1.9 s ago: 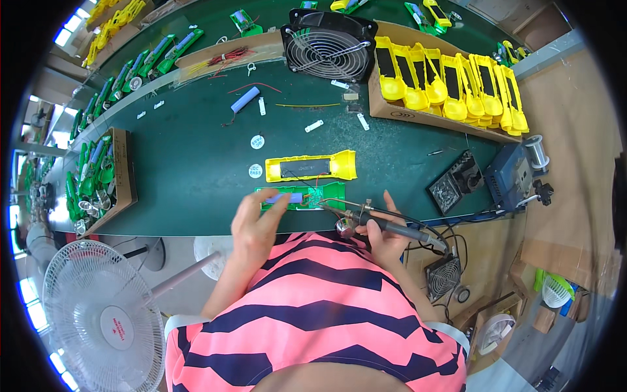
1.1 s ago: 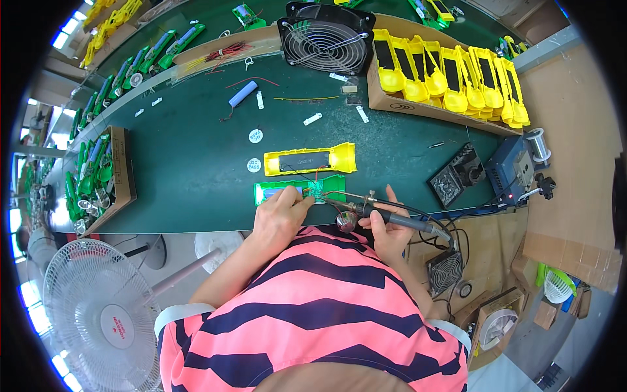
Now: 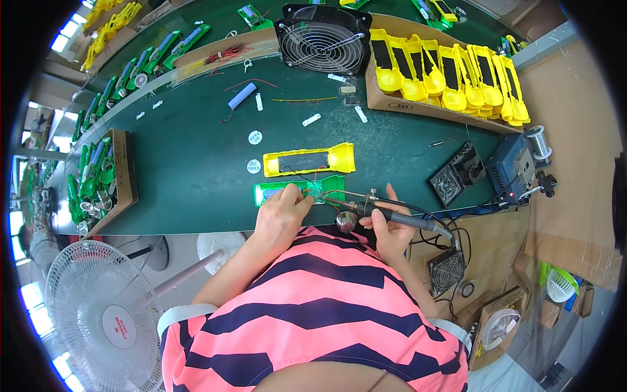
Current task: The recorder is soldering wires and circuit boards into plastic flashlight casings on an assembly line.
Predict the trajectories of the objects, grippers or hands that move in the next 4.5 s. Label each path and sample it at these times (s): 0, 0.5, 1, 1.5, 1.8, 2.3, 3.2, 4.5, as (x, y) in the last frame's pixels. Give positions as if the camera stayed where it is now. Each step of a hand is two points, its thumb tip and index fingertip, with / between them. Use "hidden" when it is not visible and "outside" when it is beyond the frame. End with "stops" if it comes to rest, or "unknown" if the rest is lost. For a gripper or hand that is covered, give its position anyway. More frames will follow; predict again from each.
gray soldering iron: (394, 216) (401, 212) (390, 178) (345, 159) (342, 159) (377, 165) (505, 186) (542, 136)
left hand: (301, 208)/(309, 199) (270, 166)/(274, 155) (277, 166)/(275, 163) (280, 169)/(278, 168) (280, 168)/(278, 166) stops
right hand: (372, 211)/(377, 202) (381, 210)/(385, 196) (369, 177)/(371, 167) (333, 160)/(334, 157) (330, 161)/(331, 157) (363, 166)/(365, 159) (499, 172)/(503, 164) (529, 126)/(532, 116)

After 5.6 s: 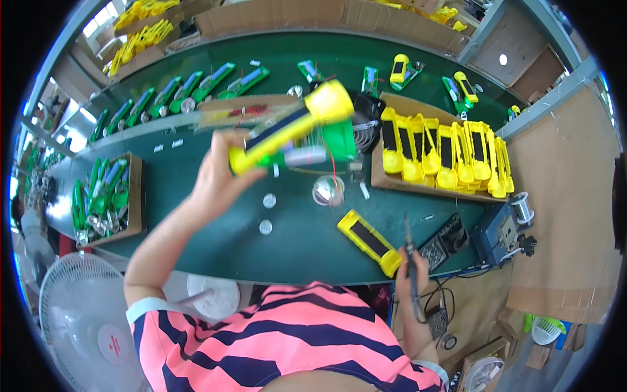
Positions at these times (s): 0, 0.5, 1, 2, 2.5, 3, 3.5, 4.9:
gray soldering iron: (411, 267) (394, 257) (398, 260) (367, 245) (365, 249) (354, 245) (368, 249) (366, 259)
yellow flashlight casing: (289, 127) (286, 51) (300, 65) stops
green flashlight casing with battery: (309, 149) (298, 58) (299, 62) (304, 76) stops
yellow flashlight casing: (370, 242) (360, 245) (363, 244) (341, 222) (317, 242) (318, 244) (319, 245) (303, 241)
green flashlight casing with battery: (312, 73) (312, 73) (370, 71) (300, 269) stops
left hand: (264, 169)/(244, 141) (285, 77)/(284, 60) (330, 86)/(349, 61) (325, 252)/(331, 248) (290, 233)/(290, 233) (289, 236)/(291, 236) (286, 237)/(290, 237) (310, 246)/(310, 245)
right hand: (407, 258)/(413, 250) (389, 266)/(397, 252) (389, 266)/(398, 254) (359, 249)/(366, 237) (350, 249)/(352, 240) (345, 244)/(346, 241) (356, 248)/(356, 241) (349, 259)/(358, 244)

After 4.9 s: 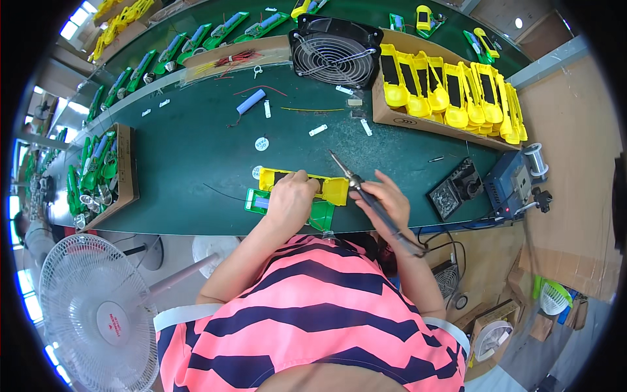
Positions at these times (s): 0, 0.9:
gray soldering iron: (372, 203) (377, 187)
right hand: (354, 203)/(363, 185) (365, 189)/(366, 184)

